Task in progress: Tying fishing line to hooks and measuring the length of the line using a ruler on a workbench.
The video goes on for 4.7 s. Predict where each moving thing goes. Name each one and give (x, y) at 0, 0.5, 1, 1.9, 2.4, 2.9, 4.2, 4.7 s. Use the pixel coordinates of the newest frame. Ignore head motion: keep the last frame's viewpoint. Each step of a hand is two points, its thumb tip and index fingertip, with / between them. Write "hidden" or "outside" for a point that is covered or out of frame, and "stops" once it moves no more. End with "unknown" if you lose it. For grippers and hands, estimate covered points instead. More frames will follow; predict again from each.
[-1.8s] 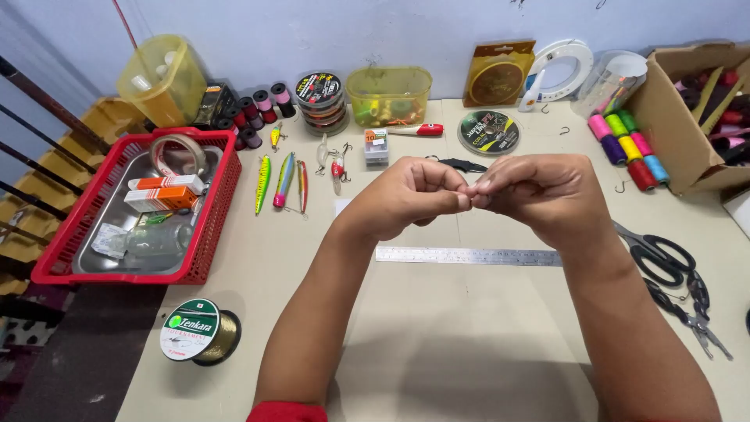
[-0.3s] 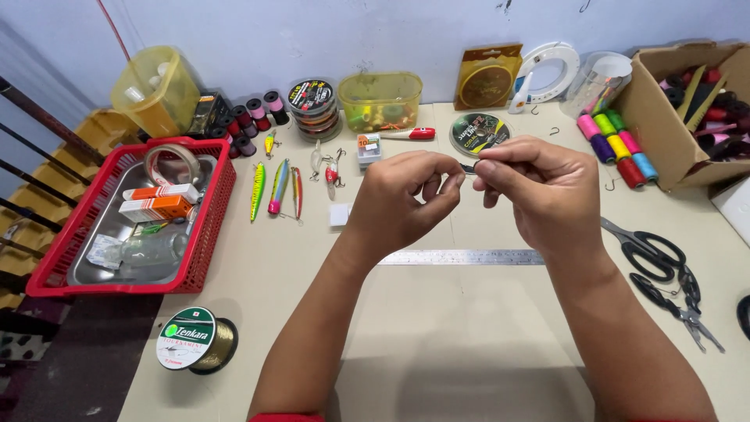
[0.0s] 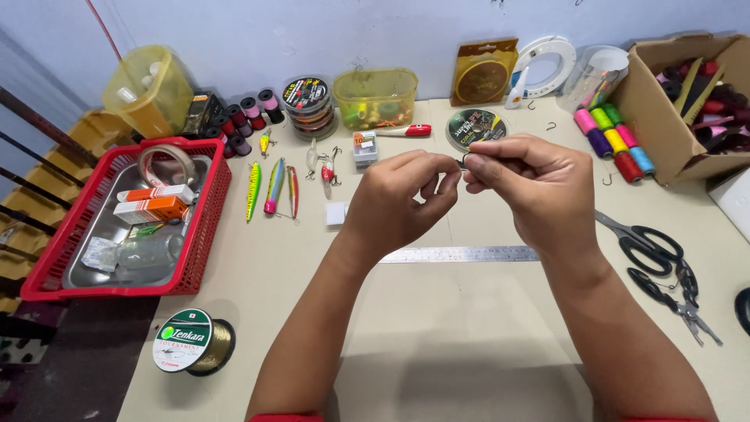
dark fishing hook with clear line: (463, 163) (464, 159) (460, 163) (448, 189) (454, 198) (497, 144) (538, 116) (532, 118)
left hand: (452, 173)/(459, 172) (450, 170)/(460, 171) (447, 169)/(458, 170) (442, 194)/(444, 195) (450, 198)/(452, 201) (444, 180)/(447, 177) (431, 159)/(443, 160) (430, 158)/(431, 173)
right hand: (475, 161)/(479, 145) (474, 161)/(484, 139) (472, 165)/(475, 150) (455, 199)/(450, 185) (462, 193)/(458, 189) (508, 145)/(507, 133) (541, 119)/(542, 111) (547, 114)/(545, 108)

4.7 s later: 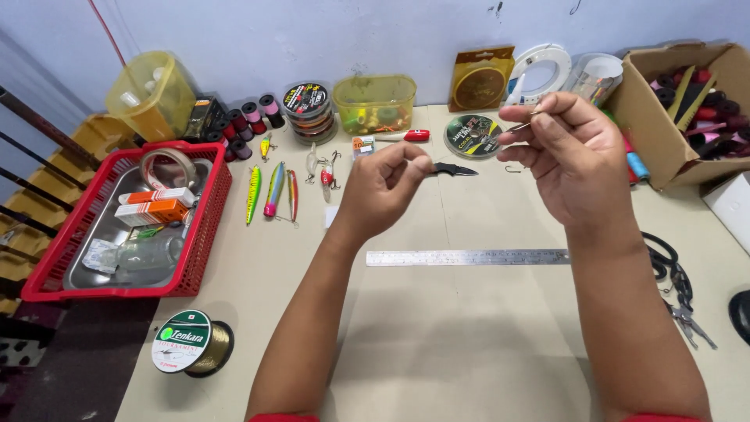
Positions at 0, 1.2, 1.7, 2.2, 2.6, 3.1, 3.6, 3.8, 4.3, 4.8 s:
dark fishing hook with clear line: (525, 122) (506, 126) (542, 105) (525, 123) hidden hidden hidden hidden hidden hidden
left hand: (426, 160)/(427, 175) (389, 130)/(384, 170) (441, 197)/(449, 198) (443, 169)/(447, 179) (464, 180)/(473, 186) (446, 172)/(451, 177) (441, 169)/(446, 175) (444, 173)/(449, 179) (444, 193)/(450, 198) (436, 198)/(443, 202)
right hand: (539, 118)/(537, 113) (508, 134)/(506, 139) (555, 111)/(559, 113) (528, 127)/(531, 129) (511, 145)/(512, 145) (468, 177)/(457, 165) (450, 245)/(445, 244) (462, 238)/(455, 234) (455, 235)/(453, 254) (428, 252)/(432, 272)

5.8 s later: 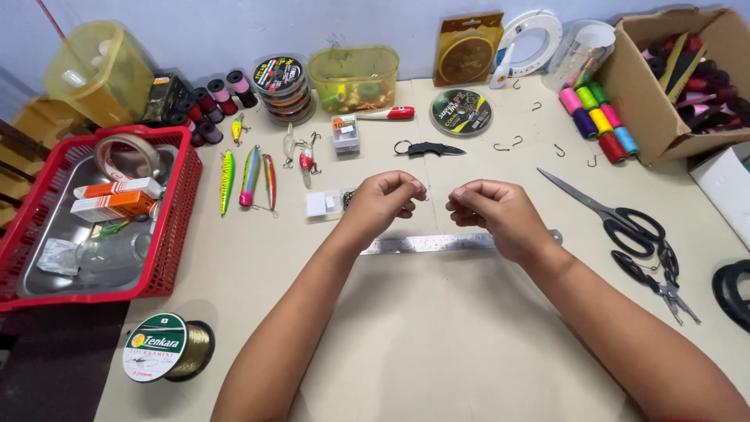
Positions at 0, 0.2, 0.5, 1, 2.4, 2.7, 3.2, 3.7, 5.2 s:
dark fishing hook with clear line: hidden (425, 211) (414, 185) hidden (431, 243) (428, 229) (424, 206) (437, 199) hidden
left hand: (418, 185)/(424, 189) (408, 182)/(415, 188) (397, 177)/(401, 184) (402, 176)/(407, 178) (408, 186)/(399, 181) (417, 204)/(419, 203) (392, 184)/(398, 185) (388, 175)/(397, 183) (369, 234)/(373, 228)
right hand: (457, 193)/(450, 199) (472, 184)/(467, 193) (472, 185)/(466, 189) (458, 195)/(458, 184) (422, 199)/(420, 199) (428, 191)/(426, 190) (473, 199)/(466, 204) (510, 199)/(504, 201) (447, 233)/(440, 231)

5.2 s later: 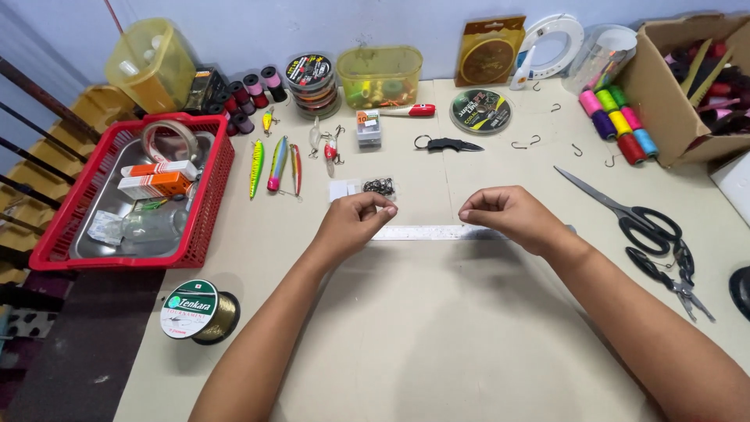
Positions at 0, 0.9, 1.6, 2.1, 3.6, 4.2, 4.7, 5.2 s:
dark fishing hook with clear line: hidden hidden (454, 198) (467, 232) (449, 240) (460, 256) (461, 247) (460, 248)
left hand: (390, 214)/(393, 209) (412, 175)/(416, 172) (413, 172)/(414, 172) (393, 200)/(395, 198) (376, 219)/(379, 215) (372, 224)/(373, 221) stops
right hand: (463, 216)/(456, 215) (468, 178)/(453, 176) (467, 186)/(462, 177) (468, 218)/(461, 219) (466, 223)/(461, 223) (467, 223)/(464, 221) (474, 214)/(470, 214) (492, 223)/(488, 222)

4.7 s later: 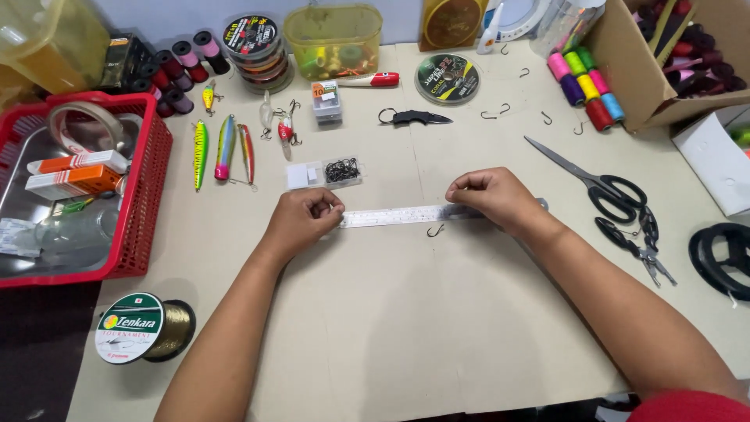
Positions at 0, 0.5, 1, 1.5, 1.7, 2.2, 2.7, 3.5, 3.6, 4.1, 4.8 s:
dark fishing hook with clear line: (436, 232) (434, 233) (438, 229) (447, 216) (448, 212) (450, 210) (452, 213) (462, 218) (458, 216) (455, 226) (451, 240)
right hand: (448, 197)/(444, 196) (467, 204)/(463, 203) (468, 202)/(464, 198) (471, 189)/(469, 188) (473, 181)/(475, 182) (468, 190)/(469, 192) (474, 200)/(469, 198) (474, 202)/(468, 202) (469, 198)/(465, 197) (479, 197)/(473, 194) (474, 216)/(466, 217)

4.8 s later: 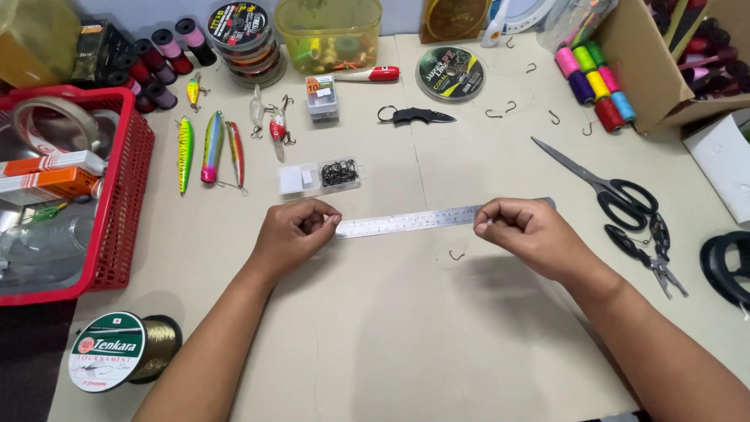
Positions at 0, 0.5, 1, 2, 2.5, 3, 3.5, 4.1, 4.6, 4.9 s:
dark fishing hook with clear line: (457, 256) (476, 244) (478, 242) stops
left hand: (333, 220)/(336, 217) (334, 222)/(338, 218) (335, 226)/(336, 222) (329, 226)/(329, 225) (328, 227)/(330, 225) (329, 229)/(329, 227) (329, 228)/(327, 228) (328, 227)/(326, 230) (327, 227)/(329, 225) (322, 228)/(324, 229)
right hand: (482, 230)/(473, 231) (481, 211)/(474, 209) (481, 211)/(474, 209) (479, 213)/(474, 209) (476, 213)/(478, 212) (473, 214)/(478, 212) (475, 215)/(477, 213) (472, 212)/(478, 210) (474, 214)/(476, 211) (475, 211)/(474, 217)

